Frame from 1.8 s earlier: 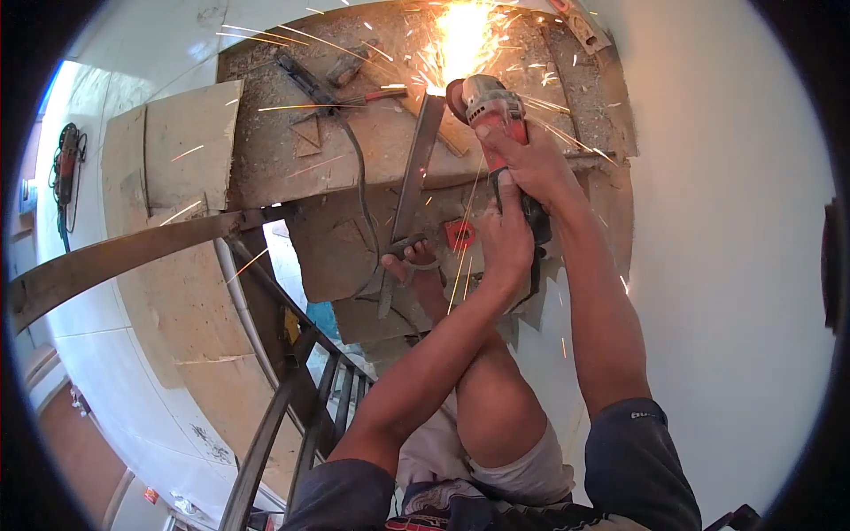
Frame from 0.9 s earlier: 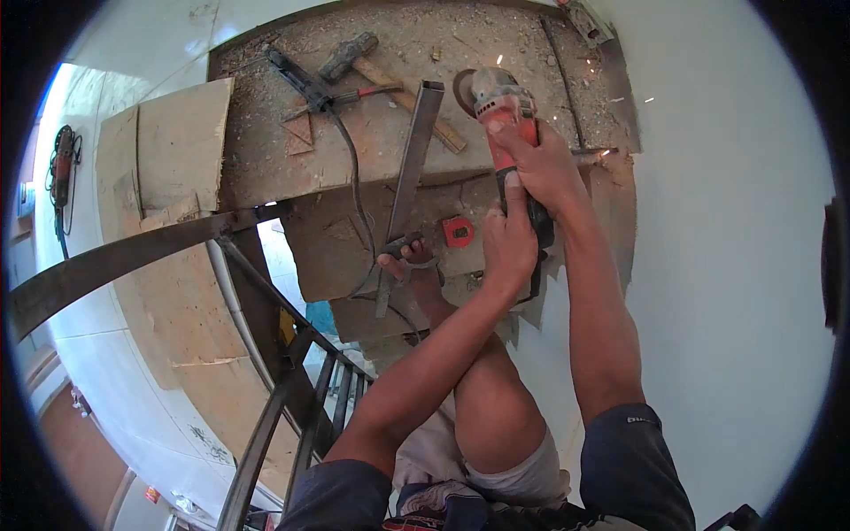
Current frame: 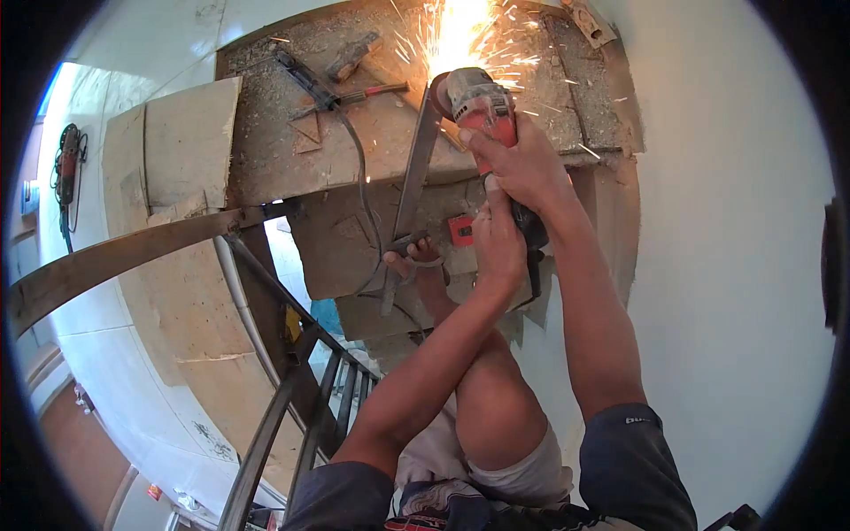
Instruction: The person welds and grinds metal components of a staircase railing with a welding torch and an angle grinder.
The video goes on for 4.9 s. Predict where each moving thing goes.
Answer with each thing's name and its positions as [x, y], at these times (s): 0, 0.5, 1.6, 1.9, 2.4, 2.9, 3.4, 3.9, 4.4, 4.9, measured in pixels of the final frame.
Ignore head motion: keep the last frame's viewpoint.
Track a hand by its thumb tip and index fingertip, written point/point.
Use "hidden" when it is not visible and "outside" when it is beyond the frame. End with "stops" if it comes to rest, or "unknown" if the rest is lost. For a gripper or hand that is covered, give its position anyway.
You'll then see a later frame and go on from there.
red angle grinder: [497, 141] [503, 142] [491, 160] [488, 156] [488, 147] [464, 148] [464, 153] [475, 149] [486, 157] [486, 158]
left hand: [490, 177]/[519, 206] [496, 180]/[521, 200] [479, 203]/[506, 217] [481, 196]/[516, 221] [492, 195]/[511, 213] [466, 199]/[495, 209] [461, 201]/[492, 206] [471, 187]/[509, 210] [482, 198]/[513, 219] [482, 198]/[510, 223]
right hand: [463, 135]/[492, 128] [470, 135]/[507, 125] [458, 156]/[498, 139] [462, 149]/[502, 134] [460, 144]/[492, 136] [435, 153]/[479, 132] [434, 153]/[476, 140] [447, 143]/[482, 139] [459, 150]/[491, 143] [453, 149]/[485, 146]

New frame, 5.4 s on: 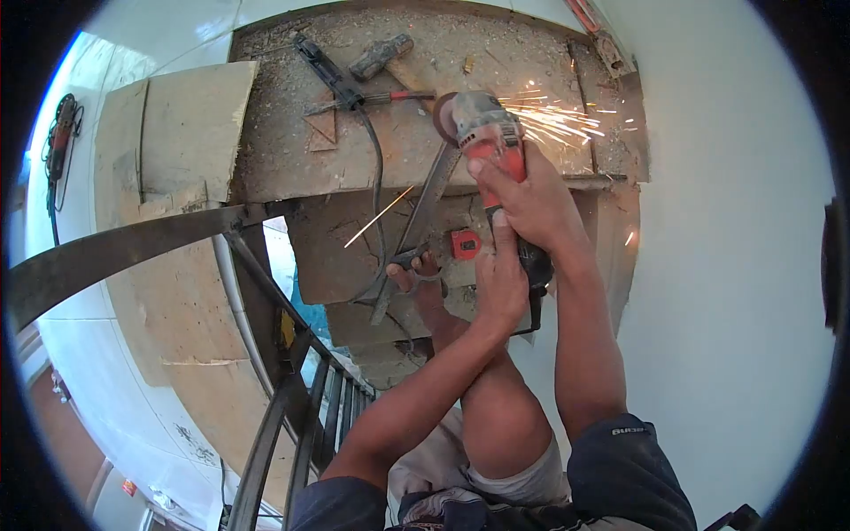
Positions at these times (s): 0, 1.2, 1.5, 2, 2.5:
red angle grinder: [497, 169] [540, 207] [571, 228] [593, 258] [544, 272]
left hand: [500, 215]/[523, 235] [536, 241]/[527, 266] [567, 265]/[546, 280] [587, 321]/[565, 303] [527, 327]/[508, 295]
right hand: [477, 168]/[510, 153] [551, 187]/[543, 188] [609, 214]/[580, 202] [597, 264]/[580, 255] [528, 284]/[540, 263]

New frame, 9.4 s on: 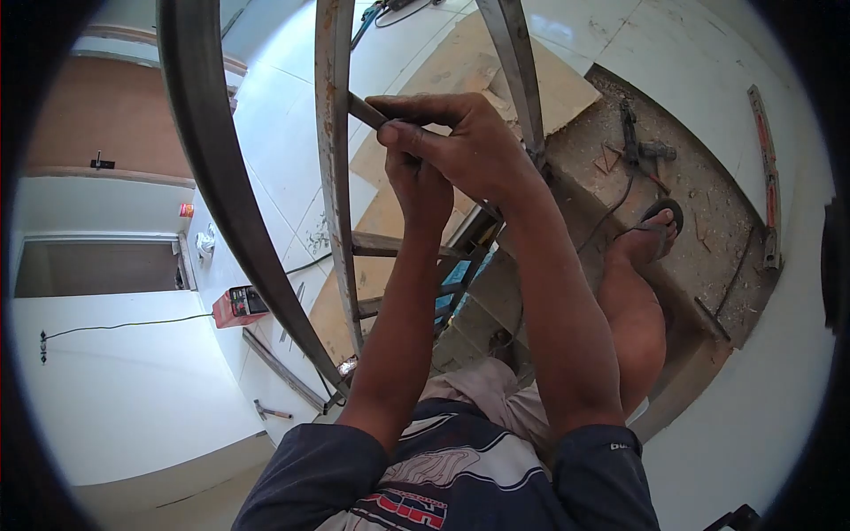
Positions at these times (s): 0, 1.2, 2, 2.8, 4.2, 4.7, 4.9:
short square steel tube: [428, 159] [430, 161] [458, 233] [463, 214] [458, 175] stops
left hand: [430, 132]/[427, 129] [442, 156]/[421, 131] [442, 141]/[425, 137] [442, 136]/[423, 129] [446, 145]/[436, 129] stops
right hand: [380, 137]/[375, 109] [382, 141]/[382, 115] [618, 334]/[644, 291] [520, 309]/[523, 300] [487, 235]/[496, 218] [494, 233]/[502, 222] [494, 231]/[501, 220]

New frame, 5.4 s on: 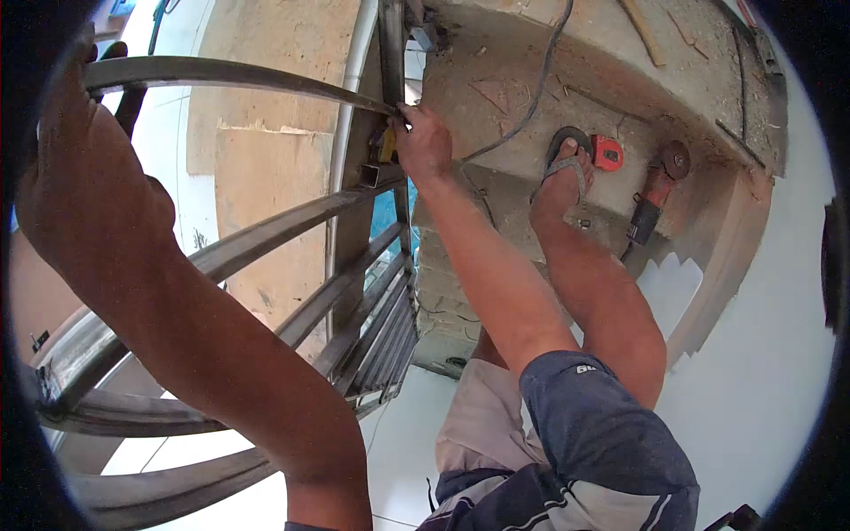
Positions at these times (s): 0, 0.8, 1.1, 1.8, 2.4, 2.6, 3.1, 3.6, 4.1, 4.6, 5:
short square steel tube: [246, 76] [96, 83] [76, 95] hidden hidden hidden [60, 147] [87, 177] [72, 182] [57, 186] hidden
right hand: [393, 121]/[399, 108] [415, 107]/[429, 99] outside/[524, 3] outside outside unknown

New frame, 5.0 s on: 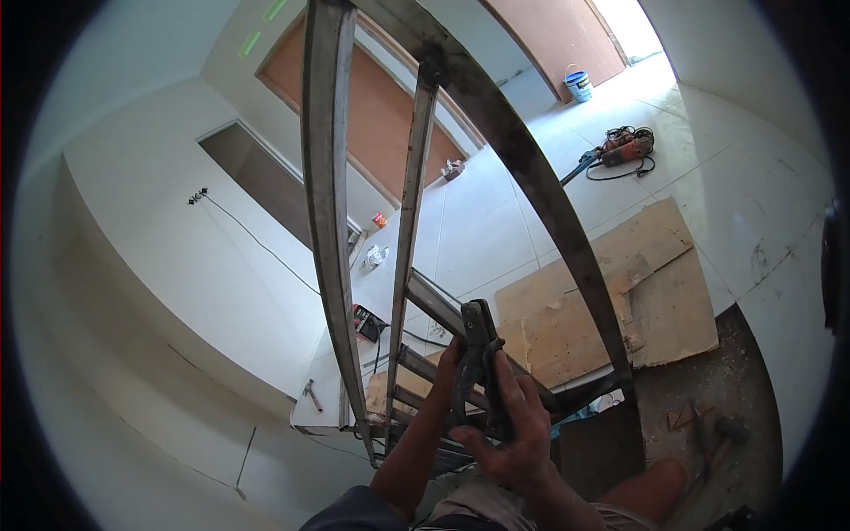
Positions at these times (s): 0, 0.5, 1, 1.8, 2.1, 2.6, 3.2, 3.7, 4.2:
left hand: [484, 368]/[484, 330] [457, 338]/[484, 327] [466, 342]/[481, 332] [490, 366]/[486, 332] [476, 347]/[482, 333] stops

